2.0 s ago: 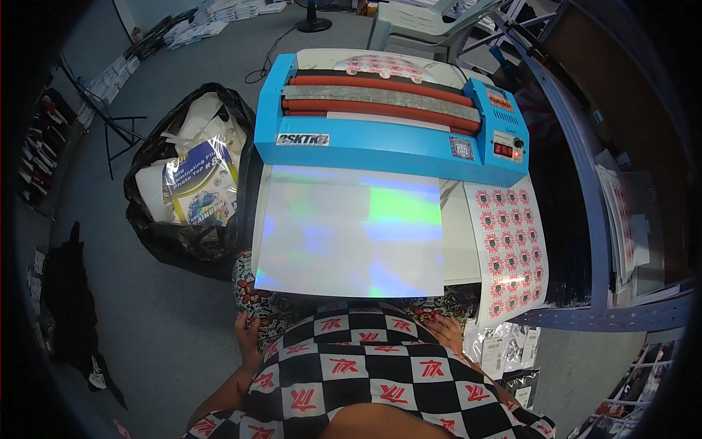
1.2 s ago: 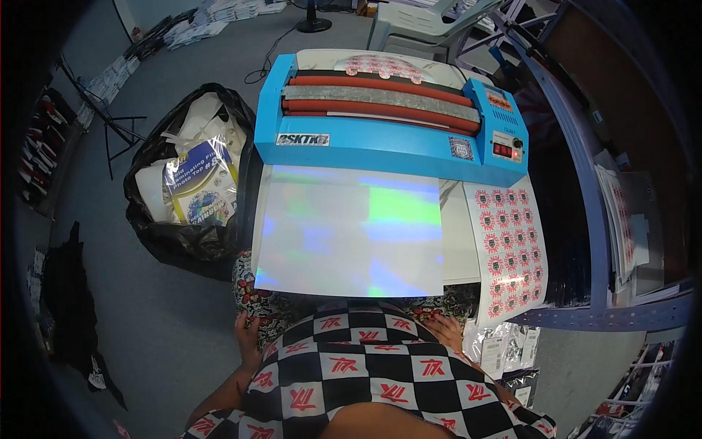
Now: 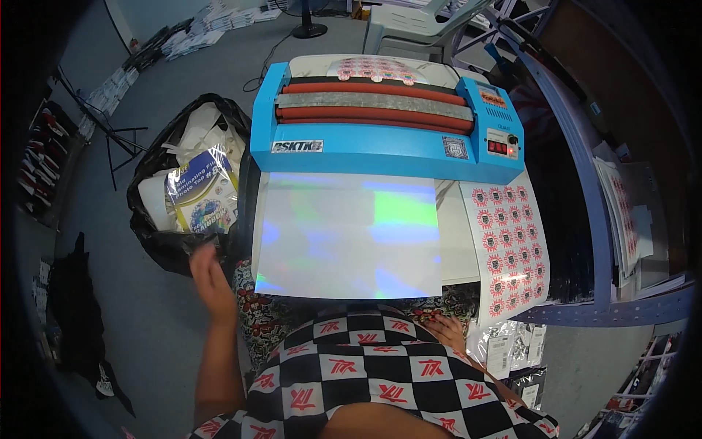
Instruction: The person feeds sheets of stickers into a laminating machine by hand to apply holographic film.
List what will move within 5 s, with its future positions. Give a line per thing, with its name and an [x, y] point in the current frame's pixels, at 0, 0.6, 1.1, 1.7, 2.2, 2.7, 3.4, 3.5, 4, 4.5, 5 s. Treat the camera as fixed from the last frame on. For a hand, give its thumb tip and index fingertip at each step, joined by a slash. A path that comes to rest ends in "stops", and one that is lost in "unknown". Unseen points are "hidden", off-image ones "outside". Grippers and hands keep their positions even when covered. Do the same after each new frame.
laminated sheet of red round stickers: [375, 70] [375, 68] [375, 47] stops
left hand: [212, 263]/[213, 248] [338, 57]/[322, 52] [333, 37]/[312, 40] [336, 62]/[333, 57] [335, 57]/[331, 53] stops

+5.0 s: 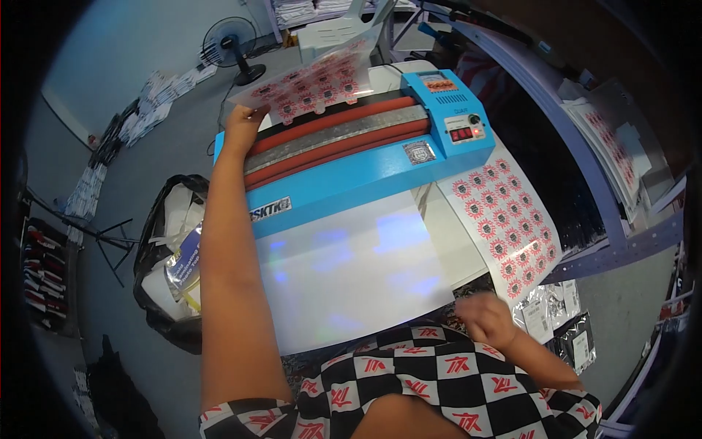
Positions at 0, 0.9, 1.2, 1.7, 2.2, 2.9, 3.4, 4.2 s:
laminated sheet of red round stickers: [310, 85] [309, 84] [304, 78] [334, 26] [537, 171] [604, 133] [614, 156] [614, 156]
holographic film sheet: [348, 273] [348, 273] [348, 273] [348, 273] [348, 273] [348, 273] [349, 263] [342, 295]
left hand: [267, 109]/[264, 104] [266, 109]/[261, 109] [251, 97]/[247, 89] [213, 50]/[225, 50] [397, 130]/[398, 126] [374, 333]/[374, 312] [360, 315]/[361, 310] [273, 383]/[267, 391]
right hand: [466, 319]/[459, 312] [457, 165]/[471, 133] [457, 165]/[471, 133] [493, 138]/[514, 107] [593, 218]/[599, 167] [628, 144]/[639, 135] [552, 178]/[551, 157] [439, 255]/[413, 244]

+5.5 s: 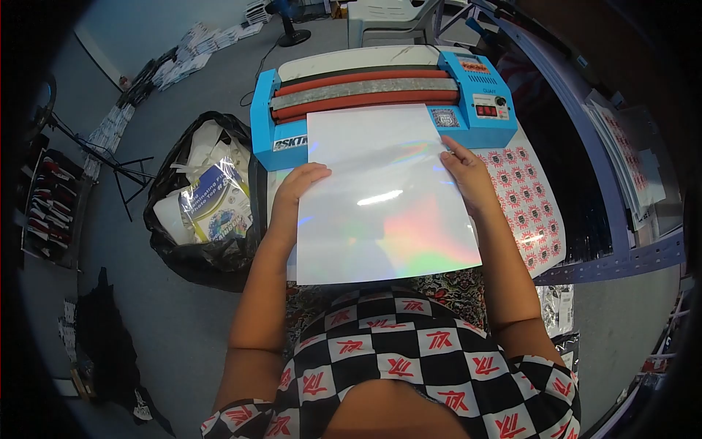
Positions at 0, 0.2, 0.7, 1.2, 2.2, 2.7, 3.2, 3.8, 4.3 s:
holographic film sheet: [382, 191] [378, 189] [370, 184] [375, 176] [371, 192] [359, 200] [352, 202] [349, 199] [338, 190]
left hand: [318, 191]/[330, 174] [315, 188]/[326, 169] [315, 189]/[321, 170] [317, 189]/[322, 169] [321, 254]/[328, 238] [312, 280]/[323, 276] [311, 278]/[321, 276] [312, 266]/[315, 271] [319, 264]/[317, 264]
right hand: [442, 154]/[440, 140] [441, 149]/[440, 135] [429, 157]/[431, 140] [477, 123]/[494, 107] [361, 253]/[346, 235] [327, 275]/[322, 270] [320, 276]/[322, 267] [324, 266]/[326, 261] [328, 261]/[329, 256]

